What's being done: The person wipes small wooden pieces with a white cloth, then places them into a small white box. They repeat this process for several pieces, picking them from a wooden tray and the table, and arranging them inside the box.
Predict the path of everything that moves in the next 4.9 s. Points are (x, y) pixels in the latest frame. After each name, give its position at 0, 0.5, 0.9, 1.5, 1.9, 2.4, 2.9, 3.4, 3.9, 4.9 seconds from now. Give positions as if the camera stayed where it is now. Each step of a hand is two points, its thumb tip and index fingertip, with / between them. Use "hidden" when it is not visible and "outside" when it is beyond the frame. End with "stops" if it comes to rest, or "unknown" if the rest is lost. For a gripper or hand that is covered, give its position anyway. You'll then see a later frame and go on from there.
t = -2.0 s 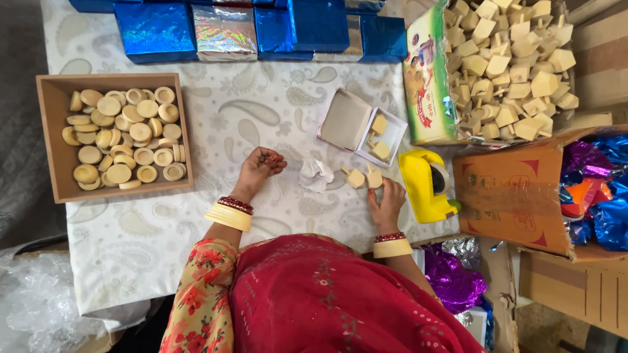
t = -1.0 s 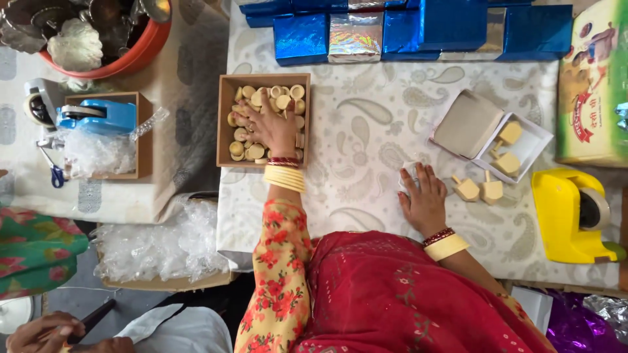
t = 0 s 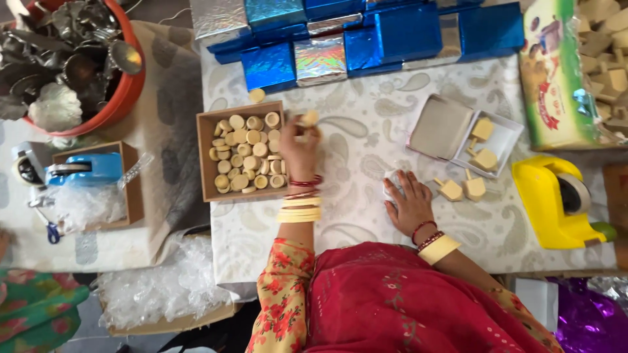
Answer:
white cloth: (391, 182) (393, 183) (390, 183) (388, 184) (383, 184) (374, 191) (372, 176) (339, 160) (344, 157) (357, 162)
round wooden disc: (310, 119) (369, 124) (380, 146) stops
round wooden disc: (257, 95) (257, 95) (277, 84) (356, 112) (369, 133) stops
left hand: (311, 129)/(300, 115) (368, 130)/(362, 120) (304, 99)/(297, 88) (357, 122)/(362, 109) (312, 150)/(275, 133) (314, 134)/(301, 114) (348, 165)/(339, 139) (348, 168)/(336, 143) (347, 169)/(340, 146) (349, 171)/(343, 149)
right hand: (388, 203)/(386, 180) (388, 204)/(386, 181) (387, 205)/(386, 182) (386, 205)/(384, 183) (382, 203)/(380, 181) (381, 203)/(372, 189) (371, 173)/(369, 161) (348, 160)/(341, 151) (355, 158)/(349, 150) (359, 148)/(358, 142)

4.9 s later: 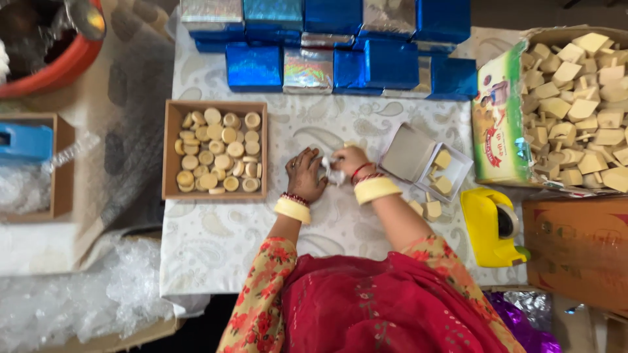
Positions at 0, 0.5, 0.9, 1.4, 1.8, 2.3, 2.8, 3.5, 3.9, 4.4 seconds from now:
white cloth: (334, 174) (323, 172) (342, 166) (368, 175) (359, 167) (354, 174) (360, 174) (368, 186) (384, 200) (377, 220)
round wooden disc: hidden hidden (327, 168) (328, 168) (350, 166) hidden hidden (361, 183) (364, 181) (369, 185)
round wooden disc: (365, 160) (365, 160) (365, 160) (365, 160) (365, 160) (365, 160) (365, 160) (365, 160) (365, 160) (384, 160)
left hand: (326, 181)/(323, 159) (327, 183)/(319, 154) (331, 179)/(325, 160) (327, 172)/(330, 164) (353, 174)/(352, 163) (349, 182)/(350, 168) (354, 180)/(350, 170) (364, 186)/(360, 182) (363, 187)/(364, 180) (375, 171)/(382, 157)
right hand: (335, 160)/(335, 154) (332, 176)/(328, 168) (342, 166)/(341, 157) (378, 174)/(369, 168) (364, 174)/(363, 162) (360, 178)/(359, 164) (365, 179)/(361, 165) (370, 190)/(370, 176) (379, 203)/(381, 193) (380, 219)/(379, 209)

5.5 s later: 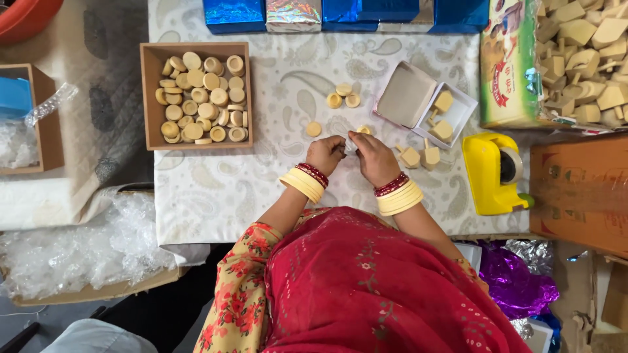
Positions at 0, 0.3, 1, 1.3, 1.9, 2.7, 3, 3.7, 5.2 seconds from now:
white cloth: (350, 148) (360, 142) (369, 119) (362, 107) (361, 111) (361, 125) (355, 162) (362, 175) (362, 175)
round wooden disc: (355, 134) (351, 143) (362, 111) (347, 97) (348, 99) (354, 113) (339, 114) (339, 147) (453, 124)
left hand: (340, 151)/(344, 146) (351, 146)/(352, 137) (358, 118)/(353, 111) (348, 109)/(352, 100) (347, 115)/(347, 106) (352, 122)/(348, 120) (333, 111)/(334, 116) (338, 142)/(337, 144) (331, 151)/(334, 146)
right hand: (360, 151)/(350, 133) (359, 146)/(357, 131) (364, 122)/(363, 105) (370, 109)/(364, 87) (365, 116)/(360, 96) (361, 125)/(359, 111) (356, 166)/(354, 150) (359, 151)/(354, 131) (452, 126)/(465, 113)

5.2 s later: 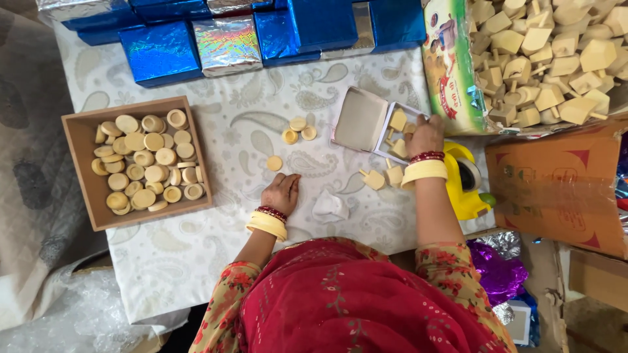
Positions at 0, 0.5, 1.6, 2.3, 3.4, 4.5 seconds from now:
right hand: (410, 132)/(419, 117) (402, 152)/(389, 143) (402, 151)/(404, 136) (407, 156)/(404, 136) (406, 156)/(408, 140) (398, 127)/(395, 111)

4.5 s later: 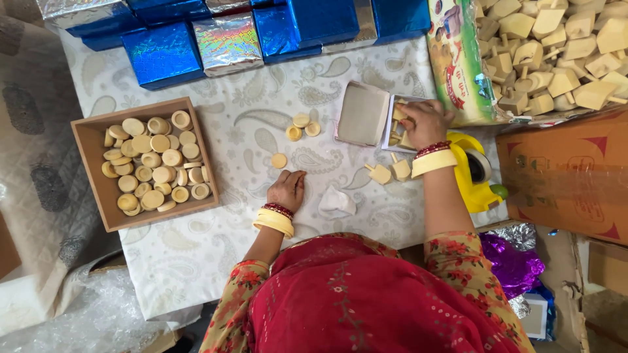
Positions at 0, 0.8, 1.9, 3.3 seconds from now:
white cloth: (337, 202) (337, 202) (337, 202) (323, 186)
left hand: (301, 179)/(304, 173) (301, 178)/(303, 172) (300, 174)/(303, 169) (278, 162)/(270, 142)
right hand: (402, 121)/(400, 104) (421, 121)/(414, 114) (444, 125)/(447, 115) (331, 196)/(320, 176)

